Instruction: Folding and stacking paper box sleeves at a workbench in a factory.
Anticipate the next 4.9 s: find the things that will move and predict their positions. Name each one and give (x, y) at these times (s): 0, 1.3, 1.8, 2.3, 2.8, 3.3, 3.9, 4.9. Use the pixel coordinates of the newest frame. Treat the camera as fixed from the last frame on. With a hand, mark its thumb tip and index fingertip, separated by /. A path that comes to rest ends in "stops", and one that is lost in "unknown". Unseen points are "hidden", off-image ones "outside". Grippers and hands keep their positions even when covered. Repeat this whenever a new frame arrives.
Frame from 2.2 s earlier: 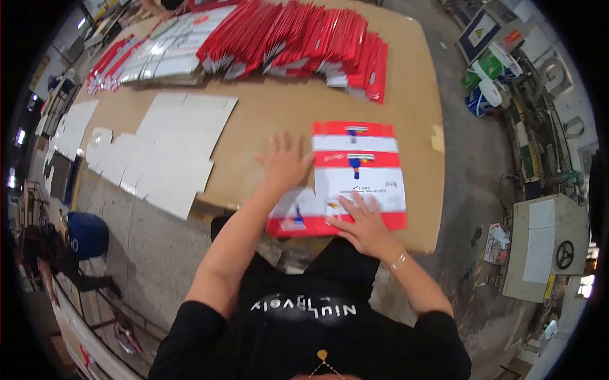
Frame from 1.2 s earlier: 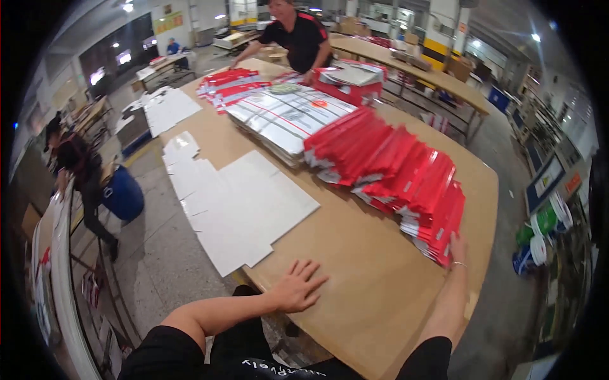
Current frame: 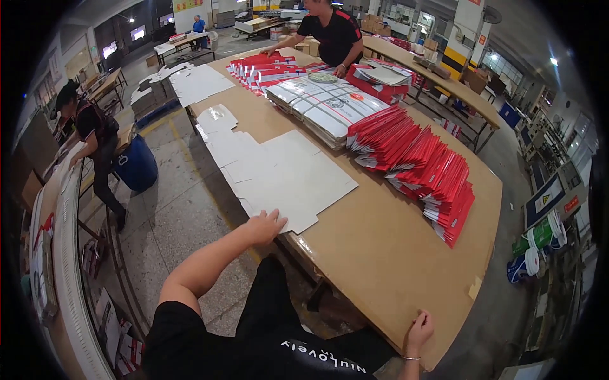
red and white box sleeve: (281, 179) (378, 293) (382, 292) (398, 321) (398, 281) (406, 304) (402, 286) (400, 289)
left hand: (277, 239)/(283, 217) (357, 325)/(378, 320) (365, 324)/(387, 312) (372, 347)/(393, 332) (323, 295)/(346, 260) (342, 285)/(348, 281) (327, 287)/(340, 279) (348, 281)/(366, 267)
right hand: (423, 313)/(418, 311) (384, 326)/(391, 317) (381, 332)/(383, 326) (401, 346)/(393, 344) (370, 305)/(380, 283) (401, 322)/(413, 301) (368, 314)/(380, 293) (369, 314)/(366, 297)

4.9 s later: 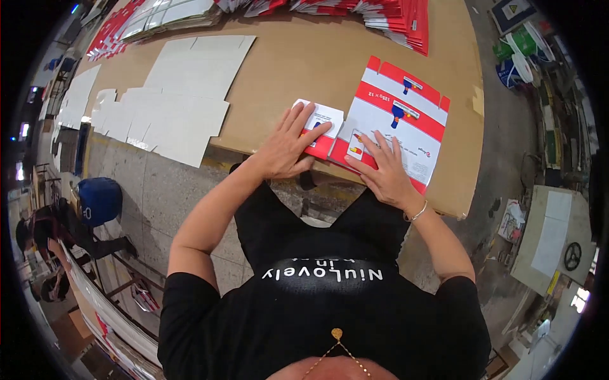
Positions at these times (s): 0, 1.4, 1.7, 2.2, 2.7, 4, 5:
red and white box sleeve: (385, 128) (439, 125) (449, 142) (446, 28) (428, 25) stops
red and white box sleeve: (176, 95) (176, 95) (176, 95) (176, 95) (176, 95) (305, 130) (365, 140)
left hand: (315, 148)/(327, 120) (313, 114)/(314, 91) (304, 113)/(308, 92) (311, 113)/(316, 90) (303, 117)/(307, 96) (370, 200)/(371, 189) (330, 171)/(344, 161)
right hand: (365, 174)/(348, 156) (460, 171)/(470, 153) (477, 183)/(485, 158) (441, 36)/(449, 33) (432, 49)/(432, 48) (370, 183)/(370, 165) (378, 178)/(378, 173)

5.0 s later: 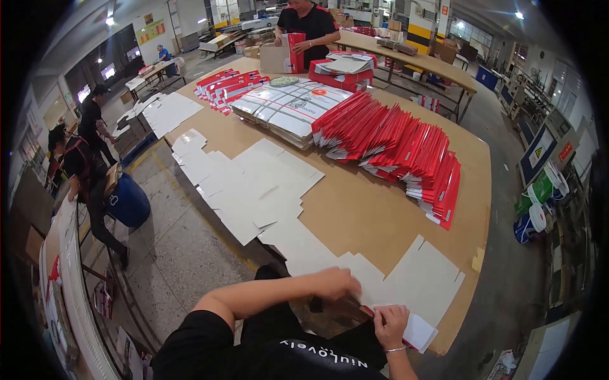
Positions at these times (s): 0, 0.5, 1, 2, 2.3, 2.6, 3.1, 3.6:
red and white box sleeve: (376, 283) (384, 290) (401, 281) (401, 282) (397, 273) stops
left hand: (341, 299)/(355, 295) (363, 324)/(387, 305) (369, 338)/(386, 315) (334, 286)/(341, 281) (344, 286)/(345, 279) (331, 277)/(340, 260) (320, 238)/(313, 211) (342, 276)/(361, 261)
right hand: (376, 313)/(378, 310) (372, 334)/(372, 341) (402, 315)/(411, 307) (374, 315)/(373, 298) (382, 314)/(379, 300) (371, 301)/(378, 279) (371, 310)/(378, 284) (370, 305)/(365, 287)

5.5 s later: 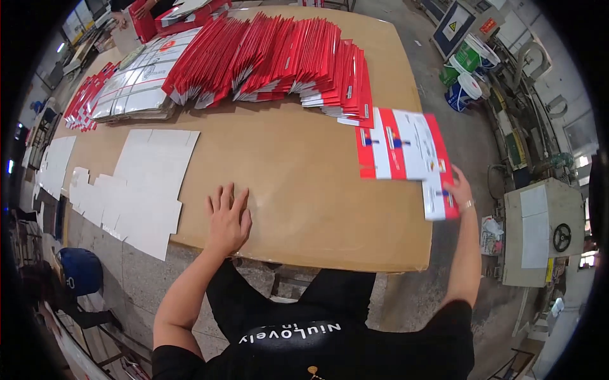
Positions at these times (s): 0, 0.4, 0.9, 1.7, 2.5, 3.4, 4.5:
red and white box sleeve: (407, 152) (363, 98) (360, 92) stops
red and white box sleeve: (141, 188) (141, 188) (141, 188) (136, 187) (298, 217) (333, 237) (311, 211)
right hand: (439, 190)/(446, 168) (367, 98)/(376, 93) (364, 135)/(371, 123) (349, 240)/(353, 216) (373, 243)/(385, 225) (348, 261)/(338, 271) (295, 260)/(286, 234)

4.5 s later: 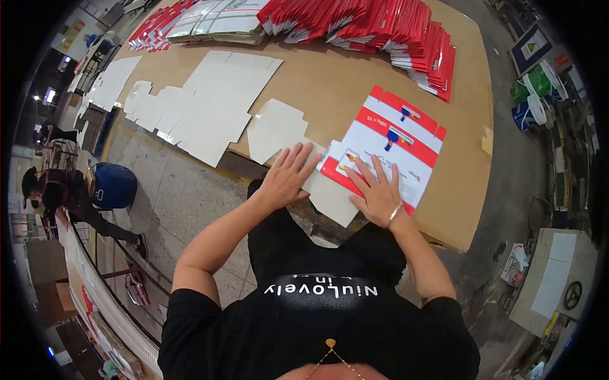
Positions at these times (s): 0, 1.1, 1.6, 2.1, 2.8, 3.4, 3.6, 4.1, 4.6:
red and white box sleeve: (381, 154) (391, 160) (393, 157) (393, 157) (395, 151) (389, 156) (423, 149) (466, 162) (440, 71)
left hand: (304, 192)/(317, 154) (289, 141)/(274, 114) (330, 174)/(347, 149) (335, 177)/(346, 154) (340, 172)/(346, 145) (354, 133)/(349, 112) (336, 131)/(330, 109) (320, 137)/(322, 116) (331, 136)/(335, 114)
right hand: (352, 198)/(352, 169) (371, 205)/(371, 175) (370, 200)/(358, 179) (366, 203)/(354, 186) (363, 198)/(356, 178) (379, 212)/(373, 194) (438, 209)/(440, 188) (491, 203)/(495, 185) (472, 77)/(475, 78)

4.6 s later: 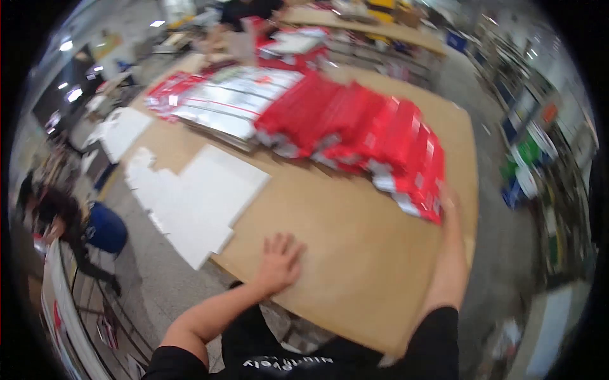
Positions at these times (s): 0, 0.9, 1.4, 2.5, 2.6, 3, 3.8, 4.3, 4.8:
red and white box sleeve: (198, 201) (198, 201) (199, 197) (344, 301) (343, 302) (350, 301) (375, 321) (366, 285) (373, 308)
left hand: (311, 262)/(317, 242) (289, 270)/(291, 244) (205, 244)/(208, 240) (344, 332)/(356, 319) (342, 335)/(357, 324) (332, 304)/(346, 289) (350, 352)/(375, 328) (289, 305)/(293, 271) (303, 295)/(306, 290)
right hand: (463, 186)/(467, 184) (393, 290)/(401, 272) (396, 315)/(406, 296) (378, 331)/(388, 318) (368, 332)/(374, 320) (358, 334)/(356, 328) (387, 338)/(395, 330) (335, 315)/(337, 292) (369, 332)/(374, 310)

